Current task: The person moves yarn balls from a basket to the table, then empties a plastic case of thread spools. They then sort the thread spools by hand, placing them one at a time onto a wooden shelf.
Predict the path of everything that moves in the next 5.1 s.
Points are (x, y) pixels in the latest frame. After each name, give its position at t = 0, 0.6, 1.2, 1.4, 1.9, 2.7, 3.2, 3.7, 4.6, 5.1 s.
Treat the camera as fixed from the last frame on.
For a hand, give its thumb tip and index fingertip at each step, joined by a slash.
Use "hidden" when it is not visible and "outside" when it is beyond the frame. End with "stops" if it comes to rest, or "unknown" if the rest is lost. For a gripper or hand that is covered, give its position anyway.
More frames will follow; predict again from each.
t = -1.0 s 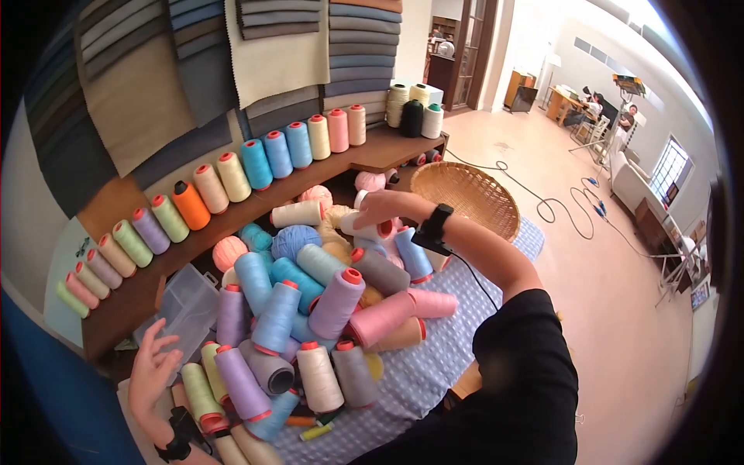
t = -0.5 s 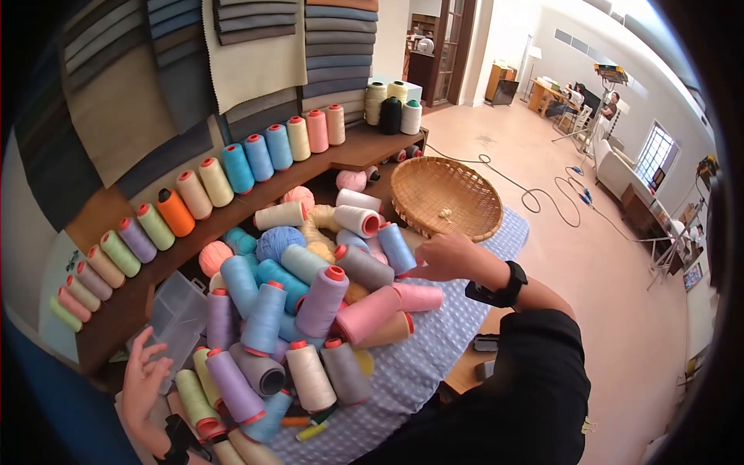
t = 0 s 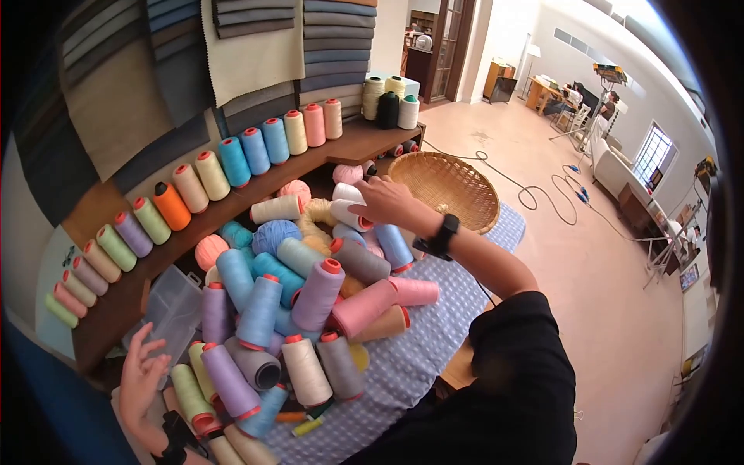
white thread spool with red core: (351, 214) (355, 225) (378, 234) (378, 234) (378, 234) (374, 231) (362, 211) (354, 143) (354, 138) (360, 126)
right hand: (355, 210)/(366, 194) (358, 237)/(353, 210) (432, 290)/(440, 284) (476, 344)/(479, 345) (456, 352)/(461, 341) (371, 246)/(367, 215) (362, 225)/(359, 187) (342, 143)/(363, 123) (346, 139)/(365, 123) (354, 127)/(374, 117)

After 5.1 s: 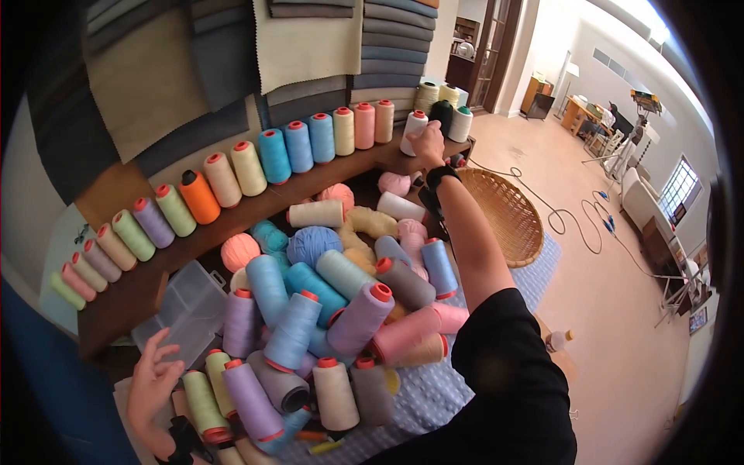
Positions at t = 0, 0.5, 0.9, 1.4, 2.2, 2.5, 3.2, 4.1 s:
white thread spool with red core: (414, 134) (402, 119) stops
lavender thread spool with red core: (360, 319) (360, 319) (360, 319) (361, 320) (426, 152) (427, 143) (424, 126) (416, 115)
right hand: (407, 134)/(429, 126) (398, 129)/(411, 122) (393, 140)/(397, 134) (374, 316)/(368, 282) (416, 139)/(427, 132) (415, 135)/(435, 126) (419, 135)/(436, 133) (410, 133)/(416, 128)

